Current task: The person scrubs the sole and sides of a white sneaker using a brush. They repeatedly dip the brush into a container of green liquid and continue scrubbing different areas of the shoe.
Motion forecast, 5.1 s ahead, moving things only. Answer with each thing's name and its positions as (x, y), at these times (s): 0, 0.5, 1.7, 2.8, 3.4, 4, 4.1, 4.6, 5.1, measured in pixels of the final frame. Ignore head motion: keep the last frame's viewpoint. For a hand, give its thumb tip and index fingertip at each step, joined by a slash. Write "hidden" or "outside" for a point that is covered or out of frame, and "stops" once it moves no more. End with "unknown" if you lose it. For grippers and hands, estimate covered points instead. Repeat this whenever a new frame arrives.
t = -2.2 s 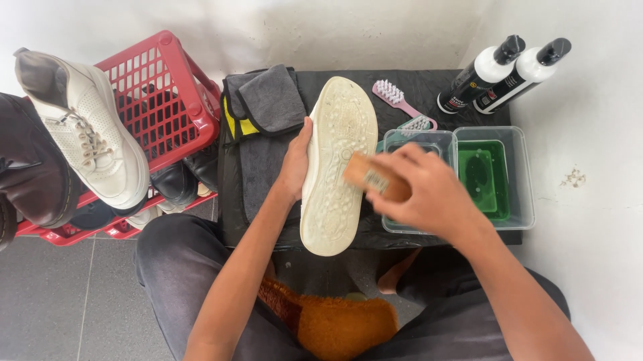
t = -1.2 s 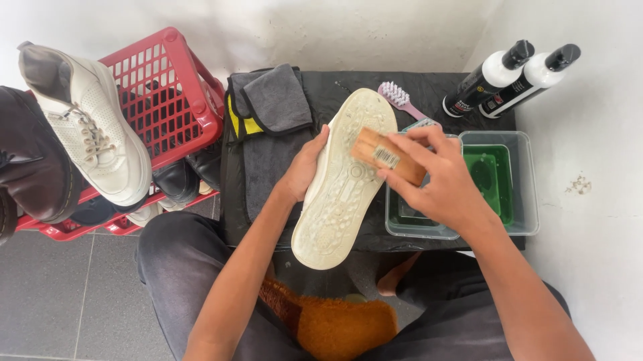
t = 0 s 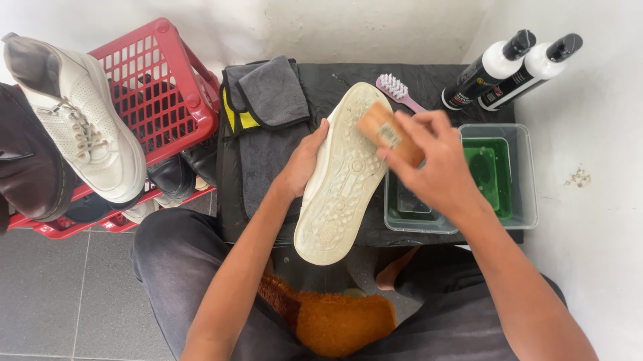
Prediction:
white sneaker: (344, 173) (342, 174) (341, 173) (299, 173) (321, 164) (329, 162) (329, 161) (335, 157) (336, 168)
wooden scrub brush: (390, 136) (386, 139) (395, 143) (436, 134) (468, 135) (454, 153) (460, 153) (463, 149) (413, 124)
left hand: (324, 117)/(339, 140) (322, 116)/(339, 139) (318, 116)/(337, 138) (270, 133)/(334, 156) (279, 122)/(294, 117) (314, 123)/(326, 130) (317, 124)/(327, 129) (330, 127)/(335, 128) (343, 133)/(328, 109)
right hand: (379, 155)/(396, 115) (377, 160)/(390, 118) (388, 163)/(401, 124) (438, 144)/(445, 108) (486, 142)/(470, 117) (457, 160)/(461, 138) (453, 166)/(467, 141) (454, 165)/(474, 132) (410, 136)/(413, 90)

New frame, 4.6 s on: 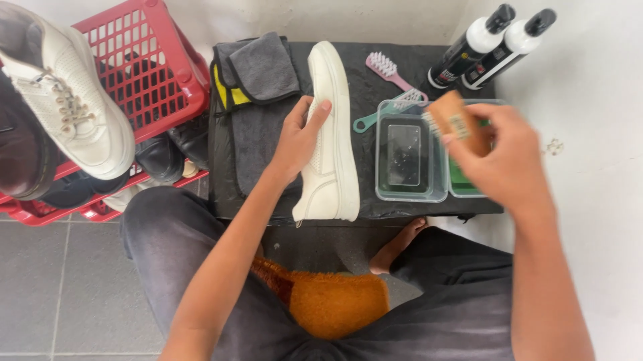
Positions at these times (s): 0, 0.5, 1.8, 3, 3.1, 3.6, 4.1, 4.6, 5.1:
white sneaker: (331, 138) (331, 149) stops
wooden scrub brush: (457, 126) (408, 102) (373, 87) (366, 62) (366, 59) (369, 87) (366, 118) (363, 168) (368, 120)
left hand: (326, 107)/(330, 110) (339, 112)/(323, 91) (335, 122)/(331, 93) stops
right hand: (448, 143)/(467, 109) (406, 114)/(409, 67) (370, 108)/(356, 83) (360, 78)/(352, 50) (359, 76)/(351, 46) (364, 105)/(353, 79) (361, 135)/(347, 117) (362, 182)/(346, 169) (365, 137)/(351, 120)

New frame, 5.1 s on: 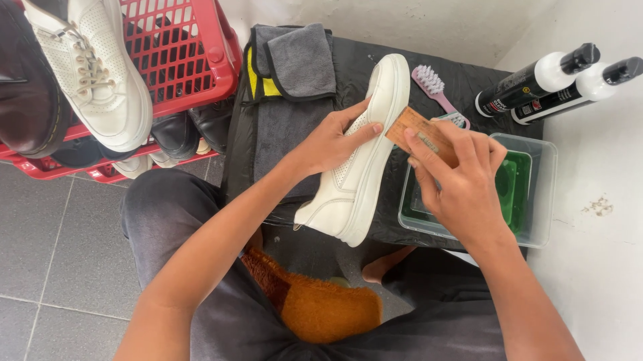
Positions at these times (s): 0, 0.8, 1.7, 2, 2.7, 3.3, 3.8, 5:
wooden scrub brush: (422, 138) (401, 195) (400, 184) (394, 210) (389, 221) (373, 254) (392, 211) (386, 245)
right hand: (413, 155)/(403, 134) (403, 222)/(383, 197) (396, 206)/(380, 180) (397, 235)/(373, 211) (388, 243)/(372, 218) (378, 269)/(352, 249) (389, 233)/(375, 210) (386, 264)/(371, 244)

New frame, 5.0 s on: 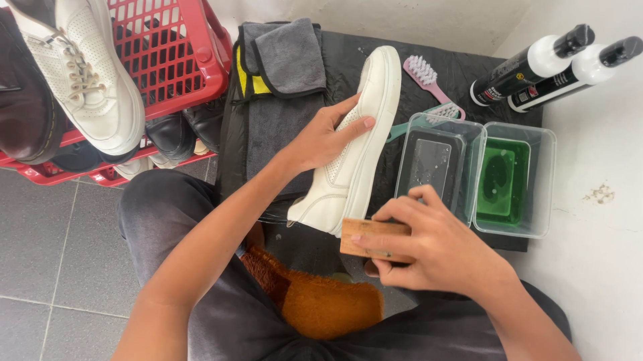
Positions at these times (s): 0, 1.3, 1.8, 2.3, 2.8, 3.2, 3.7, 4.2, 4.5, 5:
white sneaker: (354, 151) (353, 153) (352, 154) (353, 154) (352, 155) (353, 153) (350, 156) (352, 155) (351, 156) (351, 169)
wooden scrub brush: (377, 240) (399, 160) (379, 221) (399, 168) (359, 254) (382, 190) (404, 125) (381, 192) (434, 129) (405, 123)
left hand: (369, 124)/(367, 95) (369, 121)/(372, 94) (367, 124)/(364, 96) (368, 125)/(369, 97) (367, 127)/(364, 98) (366, 124)/(374, 99) (363, 118)/(372, 98) (365, 118)/(367, 98) (367, 121)/(365, 93) (374, 136)/(381, 108)
right hand: (378, 258)/(361, 240) (392, 170)/(379, 159) (381, 239)/(357, 221) (397, 187)/(382, 163) (367, 263)/(338, 255) (383, 208)/(363, 188) (391, 140)/(385, 122) (372, 204)/(362, 190) (423, 144)/(424, 118) (390, 139)/(396, 111)

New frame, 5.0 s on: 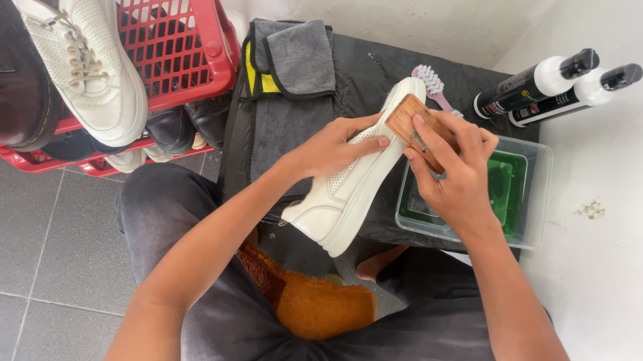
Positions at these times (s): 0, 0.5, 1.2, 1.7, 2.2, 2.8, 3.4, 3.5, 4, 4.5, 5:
wooden scrub brush: (420, 129) (435, 146) (433, 128) (450, 157) (430, 138) (470, 139) (466, 142) (472, 149) (446, 105) (460, 126) (471, 108)
left hand: (387, 141)/(393, 113) (385, 144)/(397, 118) (386, 146)/(398, 122) stops
right hand: (404, 145)/(412, 118) (426, 173)/(428, 141) (421, 151)/(428, 122) (441, 181)/(442, 149) (412, 153)/(419, 125) (454, 161)/(464, 127) (453, 167)/(455, 134) (461, 170)/(463, 142) (432, 123)/(439, 90) (448, 146)/(450, 116) (462, 130)/(471, 96)

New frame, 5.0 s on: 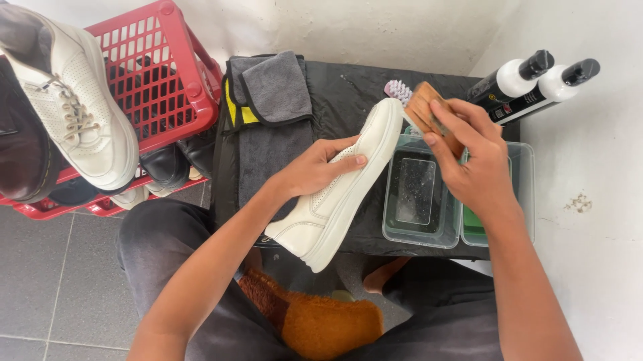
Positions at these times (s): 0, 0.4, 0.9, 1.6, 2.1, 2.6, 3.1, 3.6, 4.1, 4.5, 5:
wooden scrub brush: (433, 118) (425, 125) (437, 120) (431, 115) (415, 99) (424, 113) (427, 132) (424, 107) (423, 107) (423, 121) (423, 103)
right hand: (427, 139)/(431, 108) (417, 139)/(416, 109) (432, 135)/(433, 106) (429, 125)/(421, 97) (410, 108)/(408, 88) (415, 127)/(413, 106) (421, 147)/(418, 127) (415, 125)/(416, 103) (409, 121)/(409, 101) (408, 134)/(407, 112) (409, 113)/(410, 95)

